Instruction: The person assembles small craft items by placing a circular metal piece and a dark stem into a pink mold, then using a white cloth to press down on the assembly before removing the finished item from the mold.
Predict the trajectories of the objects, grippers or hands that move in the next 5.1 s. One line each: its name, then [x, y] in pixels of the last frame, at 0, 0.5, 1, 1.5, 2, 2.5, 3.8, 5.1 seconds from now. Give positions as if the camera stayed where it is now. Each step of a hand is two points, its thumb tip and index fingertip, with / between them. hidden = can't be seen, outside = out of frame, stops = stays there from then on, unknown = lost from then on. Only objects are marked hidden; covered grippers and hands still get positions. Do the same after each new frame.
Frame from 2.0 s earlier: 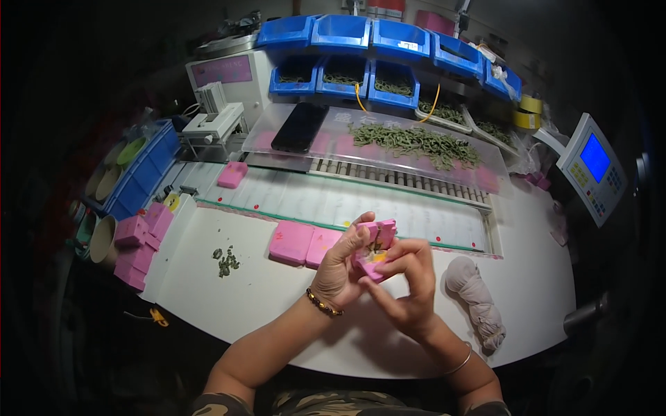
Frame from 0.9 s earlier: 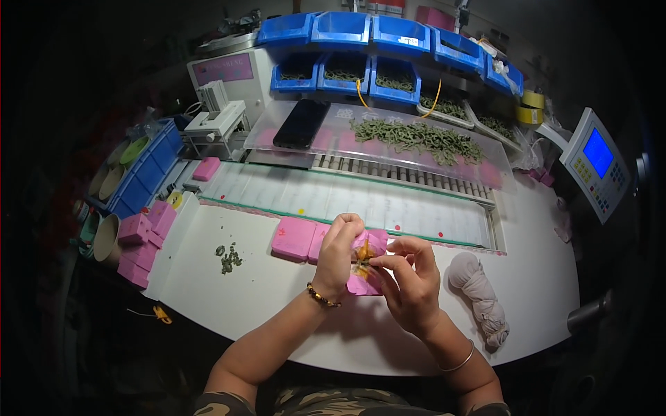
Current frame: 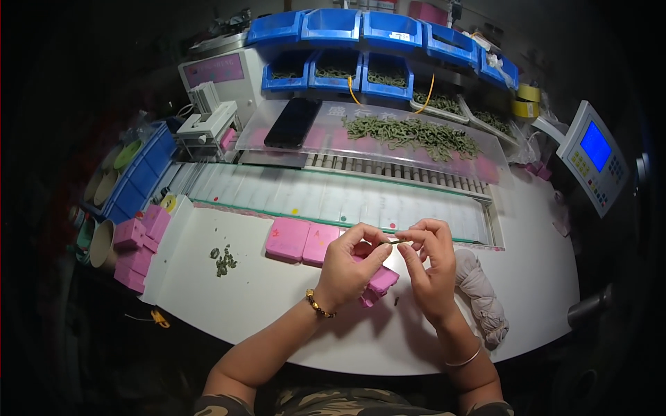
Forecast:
pink rubber mold: [377, 279] [377, 274] [376, 274] [378, 275] [376, 280] [377, 282] [373, 274] [395, 273]
white cloth pouch: [481, 296] [481, 296] [481, 296] [481, 296] [481, 296] [481, 296] [481, 296] [469, 285]
left hand: [388, 249]/[385, 241] [385, 252]/[384, 250] [385, 254]/[389, 245] [388, 255]/[383, 229] [385, 252]/[381, 233] [383, 251]/[380, 232] [365, 233]/[367, 234] [380, 231]/[390, 237]
right hand: [403, 248]/[402, 238] [405, 253]/[407, 262] [400, 252]/[400, 253] [410, 246]/[408, 242] [406, 247]/[404, 242] [410, 241]/[406, 235] [403, 296]/[397, 274] [467, 293]/[469, 254]

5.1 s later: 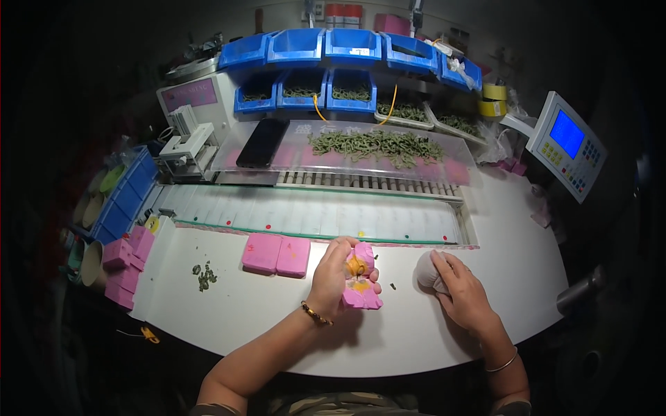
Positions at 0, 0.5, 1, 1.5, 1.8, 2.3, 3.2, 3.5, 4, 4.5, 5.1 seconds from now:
pink rubber mold: [361, 278] [364, 290] [322, 258] [354, 268] [344, 272] [279, 264] [230, 198] [211, 195] stops
pink rubber mold: [293, 256] [293, 256] [293, 256] [293, 256] [293, 256] [293, 256] [311, 265] [354, 255] [368, 251] [363, 257] [370, 249]
white cloth pouch: [441, 284] [405, 280] [434, 284] [461, 291] stops
left hand: [346, 240]/[357, 245] [342, 248]/[352, 246] [315, 226]/[335, 234] [342, 248]/[355, 247] [352, 271]/[356, 252] [356, 279]/[336, 254] [249, 207]/[237, 198] [313, 211]/[302, 202] [350, 238]/[382, 236] [372, 288]/[373, 223] [376, 267]/[353, 238]
right hand: [441, 292]/[439, 254] [412, 289]/[392, 266] [439, 296]/[419, 273] [397, 284]/[400, 250] [372, 280]/[376, 264] [351, 257]/[357, 249] [312, 282]/[312, 240] [357, 281]/[363, 230] [373, 277]/[383, 222] [360, 282]/[369, 239] [389, 242]/[384, 220]

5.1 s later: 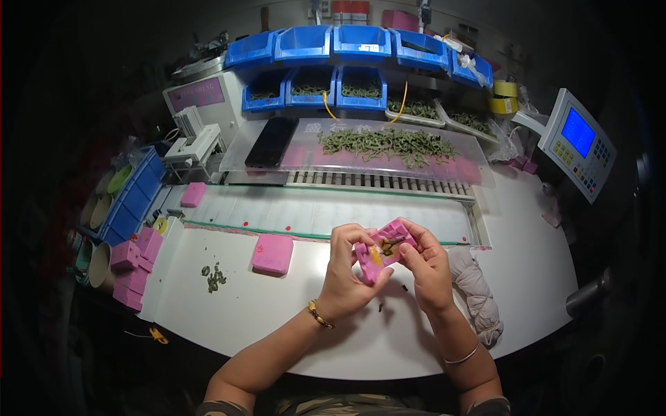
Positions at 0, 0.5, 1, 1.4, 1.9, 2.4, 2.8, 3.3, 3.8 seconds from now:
pink rubber mold: [383, 251] [370, 277] [349, 279] [349, 273] [372, 293] [369, 286] stops
dark green looped molded piece: [388, 246] [369, 259] [349, 273] [350, 276] [383, 254] [384, 251] [385, 260] [383, 263] [388, 250]
left hand: [388, 269]/[366, 239] [371, 245]/[384, 253] [341, 236]/[355, 250] [337, 232]/[344, 244] [384, 261]/[382, 250] [375, 258]/[370, 256] [381, 266]/[377, 260] [380, 268]/[379, 256] [379, 263]/[371, 242]
right hand: [403, 244]/[398, 221] [372, 277]/[370, 240] [355, 284]/[358, 261] [361, 287]/[358, 286] [394, 253]/[392, 248] [394, 256]/[397, 245] [396, 263]/[399, 267] [390, 260]/[394, 264] [400, 251]/[403, 254]

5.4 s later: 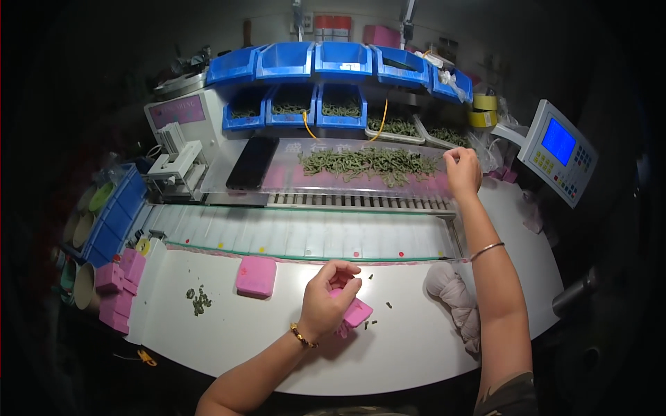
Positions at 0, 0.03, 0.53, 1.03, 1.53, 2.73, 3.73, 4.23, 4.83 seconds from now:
pink rubber mold: [352, 312] [350, 311] [349, 309] [376, 299] [362, 292] [362, 306] [371, 302] [369, 343] [259, 220]
white cloth pouch: [455, 303] [455, 303] [455, 303] [455, 303] [455, 303] [403, 304] [462, 303] stops
left hand: [357, 281]/[355, 270] [357, 281]/[354, 270] [347, 272]/[347, 266] [351, 261]/[365, 279] [342, 250]/[357, 266] [339, 262]/[346, 265] [364, 291]/[365, 284] [352, 356]/[366, 318] [271, 225]/[251, 218]
right hand: [443, 156]/[446, 158] [445, 152]/[448, 155] [451, 163]/[449, 160] [378, 314]/[367, 301] [363, 326]/[342, 306] [406, 318]/[384, 297] [381, 307]/[380, 278] [384, 337]/[382, 316] [374, 282]/[381, 243]

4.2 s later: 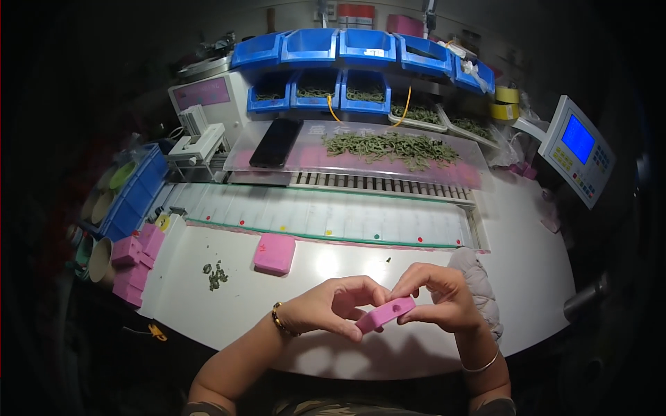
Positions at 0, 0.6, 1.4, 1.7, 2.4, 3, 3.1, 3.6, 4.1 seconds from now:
pink rubber mold: [385, 313] [281, 200] [197, 193] stops
pink rubber mold: [275, 254] [275, 254] [355, 269] [377, 278] [357, 307] [361, 310] [359, 312] [355, 314] [355, 317]
left hand: [365, 337]/[382, 300] [293, 206]/[274, 198] [364, 291]/[359, 236] [382, 305]/[381, 244] [356, 323]/[358, 297] [349, 292]/[363, 288] [340, 283]/[352, 285] [343, 291]/[353, 290] [347, 289]/[358, 290]
right hand: [399, 320]/[398, 298] [391, 265]/[401, 227] [367, 295]/[371, 251] [371, 312]/[375, 250] [383, 309]/[381, 297] [377, 328]/[378, 323] [382, 337]/[383, 332] [372, 314]/[364, 290] [363, 313]/[363, 303]

